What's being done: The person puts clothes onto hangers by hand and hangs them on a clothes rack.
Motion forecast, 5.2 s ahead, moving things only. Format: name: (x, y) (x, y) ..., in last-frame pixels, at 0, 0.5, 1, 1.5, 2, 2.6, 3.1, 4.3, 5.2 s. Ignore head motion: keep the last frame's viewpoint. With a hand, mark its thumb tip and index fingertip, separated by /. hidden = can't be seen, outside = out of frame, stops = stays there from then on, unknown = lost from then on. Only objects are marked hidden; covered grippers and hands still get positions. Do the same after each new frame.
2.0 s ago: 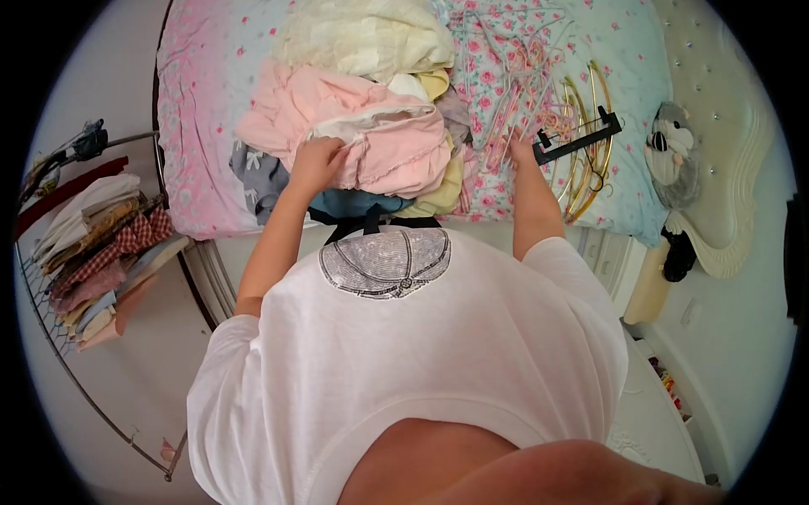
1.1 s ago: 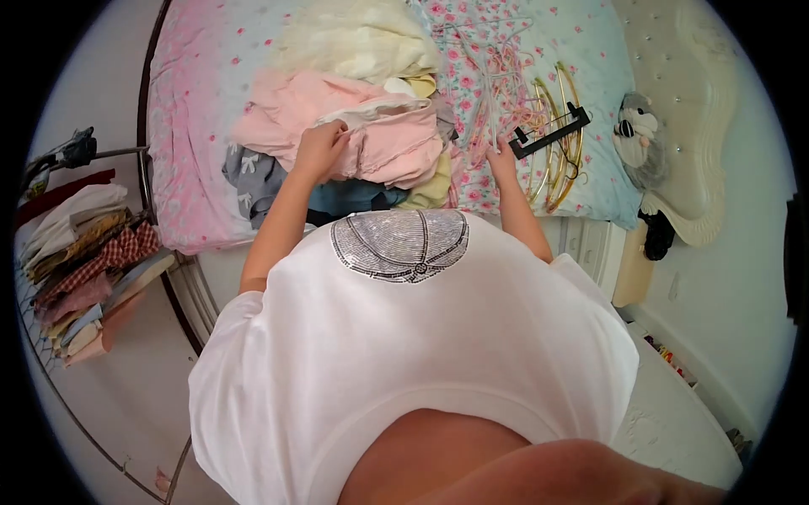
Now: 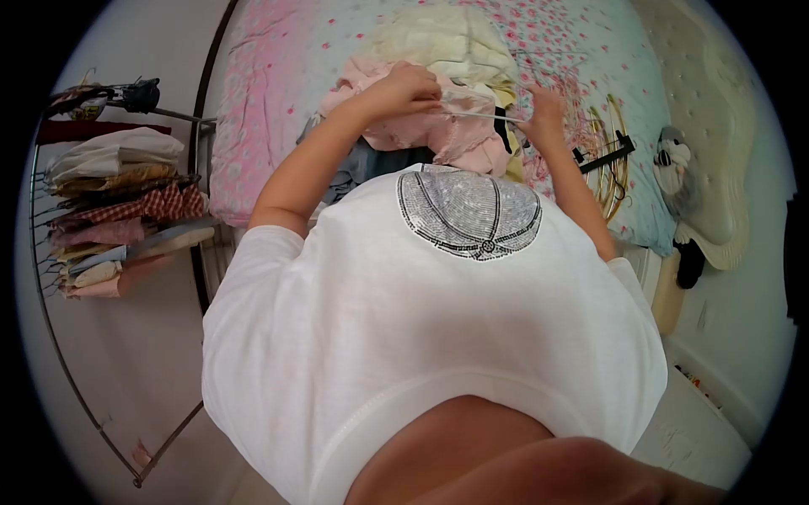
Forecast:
pink ruffled dress: (423, 124) (424, 115) (413, 108) (411, 118) (427, 119) (429, 117) (439, 121) (452, 118) (445, 116)
grey wire hanger: (470, 114) (452, 67) (428, 52) (406, 69) (410, 93) (427, 82) (456, 72) (457, 69) (455, 64)
left hand: (434, 107)/(431, 100) (411, 63)/(408, 55) (370, 55)/(368, 48) (358, 79)/(357, 70) (360, 103)/(357, 98) (386, 96)/(387, 86) (378, 94)/(373, 87) (366, 86)/(369, 78) (365, 84)/(363, 78)
right hand: (520, 117)/(527, 87) (497, 100)/(505, 73) (523, 93)/(551, 84) (483, 84)/(486, 78) (511, 87)/(512, 81) (493, 89)/(494, 73) (496, 89)/(514, 93) (546, 104)/(549, 109) (532, 101)/(533, 92)

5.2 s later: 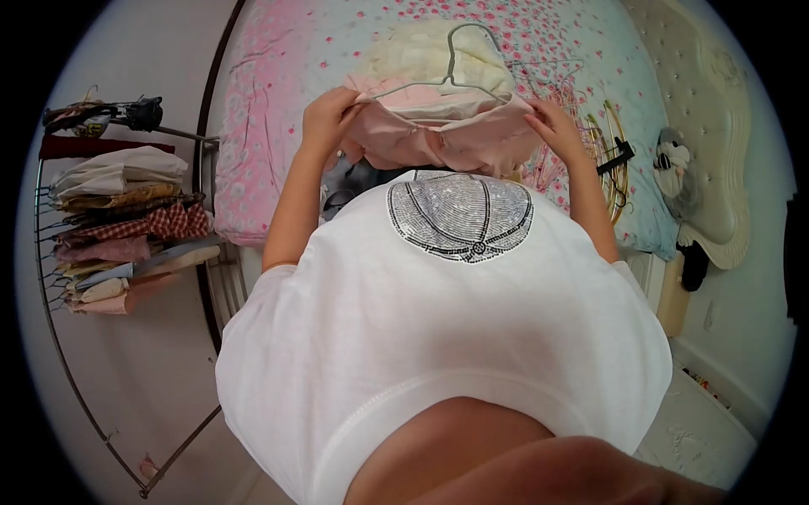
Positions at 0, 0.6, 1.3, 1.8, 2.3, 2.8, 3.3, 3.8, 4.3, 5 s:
grey wire hanger: (447, 83) (426, 84) (428, 81) (433, 77) (437, 86) (436, 59) (423, 63) (438, 87) (425, 71) (426, 80)
left hand: (360, 107)/(359, 100) (372, 106)/(372, 98) (371, 101)/(369, 93) (361, 105)/(356, 93) (365, 118)/(370, 119) (362, 88)/(353, 92) (373, 86)/(358, 88) (376, 108)/(373, 104) (368, 97)/(357, 95) (372, 122)/(379, 114)
right hand: (526, 116)/(527, 107) (518, 110)/(527, 108) (515, 114)/(515, 94) (529, 104)/(527, 96) (529, 106)/(528, 96) (530, 84)/(536, 76) (536, 76)/(536, 76) (532, 87)/(529, 88) (522, 97)/(523, 86) (529, 92)/(530, 94)

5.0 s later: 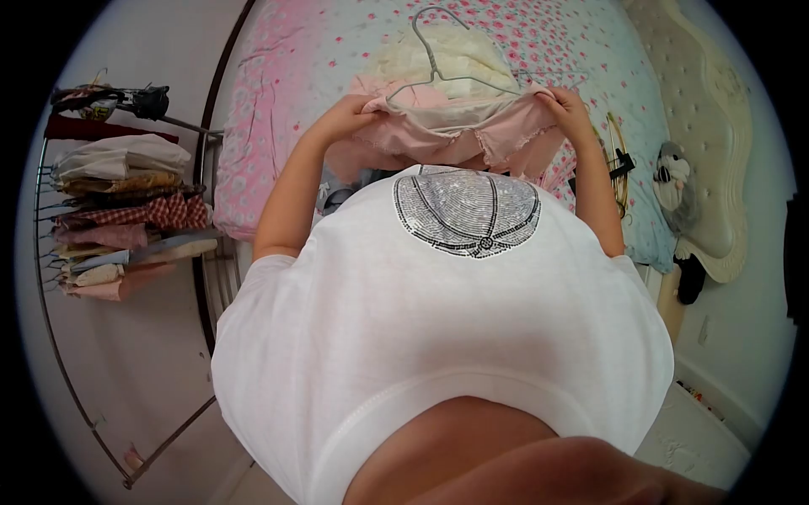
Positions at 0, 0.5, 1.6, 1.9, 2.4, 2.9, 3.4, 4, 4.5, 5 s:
pink ruffled dress: (449, 139) (447, 136) (315, 166) (241, 199) (186, 271) (155, 259) (153, 269) (150, 277) (133, 311) (126, 333)
grey wire hanger: (437, 80) (433, 80) (237, 168) (171, 226) (150, 311) (125, 283) (125, 291) (112, 286) (102, 321) (98, 338)
left hand: (381, 118)/(389, 110) (375, 105)/(382, 94) (234, 234)/(232, 223) (184, 284)/(180, 275) (181, 339)/(179, 334) (158, 291)/(155, 287) (148, 272)/(142, 264) (134, 337)/(133, 339) (128, 363)/(130, 367) (115, 383)/(118, 388)
right hand: (537, 97)/(537, 99) (521, 115)/(523, 96) (380, 142)/(379, 95) (302, 160)/(303, 151) (169, 196)/(160, 183) (169, 293)/(155, 276) (152, 252)/(145, 257) (123, 219)/(120, 224) (107, 269)/(102, 281) (101, 320)/(94, 315)

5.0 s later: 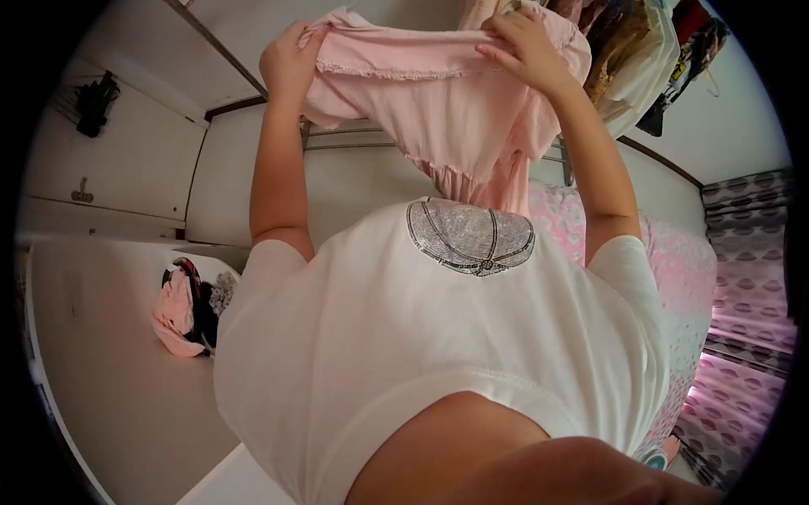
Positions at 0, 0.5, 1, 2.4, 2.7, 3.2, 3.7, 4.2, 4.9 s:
pink ruffled dress: (442, 107) (371, 76) (370, 59) outside outside outside outside outside outside
grey wire hanger: (437, 14) outside outside outside outside outside outside outside outside
left hand: (327, 28)/(313, 29) (298, 27)/(288, 26) (310, 29)/(302, 27) outside outside outside outside outside (488, 17)/outside
right hand: (481, 50)/(493, 33) (437, 47)/(441, 21) (470, 31)/(477, 8) outside outside outside outside outside (468, 2)/outside

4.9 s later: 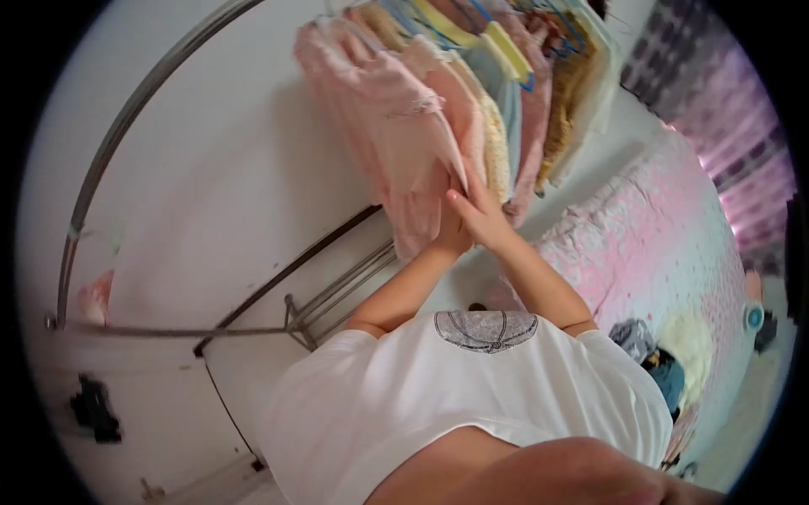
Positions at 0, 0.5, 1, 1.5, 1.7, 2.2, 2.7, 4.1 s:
pink ruffled dress: (392, 133) (404, 149) (448, 233) stops
left hand: (476, 192)/(453, 153) (552, 271)/(543, 233) (629, 375)/(642, 353) (629, 421)/(644, 410) (636, 412)/(652, 401) (640, 387)/(654, 377) (657, 413)/(668, 404) (669, 392)/(674, 377)
right hand: (449, 195)/(452, 152) (527, 269)/(536, 232) (637, 367)/(645, 349) (641, 413)/(648, 407) (639, 409)/(649, 409) (639, 408)/(654, 408) (658, 428)/(673, 423) (685, 393)/(690, 388)

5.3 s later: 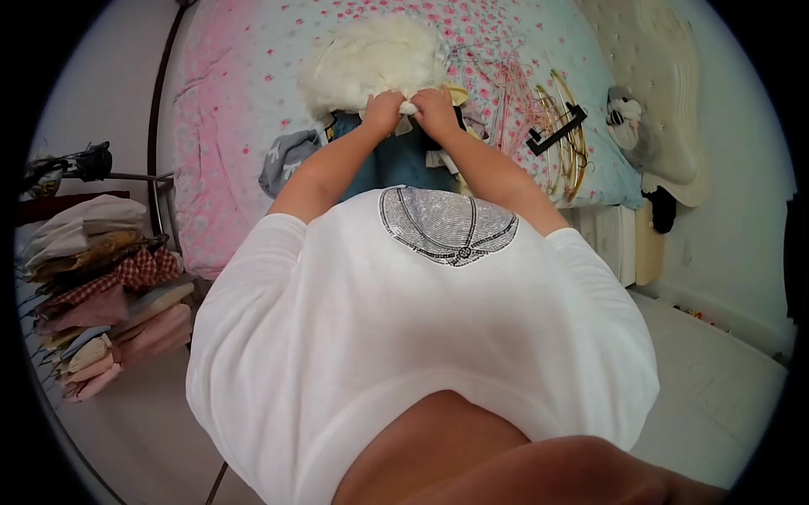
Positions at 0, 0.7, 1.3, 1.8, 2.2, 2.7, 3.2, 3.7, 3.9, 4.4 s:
cream tulle dress: (377, 66) (370, 92) (362, 99) (365, 108) (363, 117) (362, 120) (356, 123) (359, 123) (358, 128) (364, 121)
left hand: (396, 115)/(404, 99) (360, 130)/(360, 113) (374, 85)/(380, 74) (358, 99)/(353, 71) (367, 101)/(374, 91) (354, 108)/(355, 86) (348, 91)/(359, 82) (314, 82)/(315, 80) (353, 95)/(355, 84) (339, 116)/(341, 113)
right hand: (418, 113)/(414, 103) (435, 79)/(436, 68) (409, 81)/(411, 66) (414, 83)/(418, 71) (391, 121)/(391, 95) (408, 93)/(407, 86) (389, 120)/(388, 86) (406, 92)/(399, 97) (403, 88)/(394, 93) (428, 80)/(416, 80)

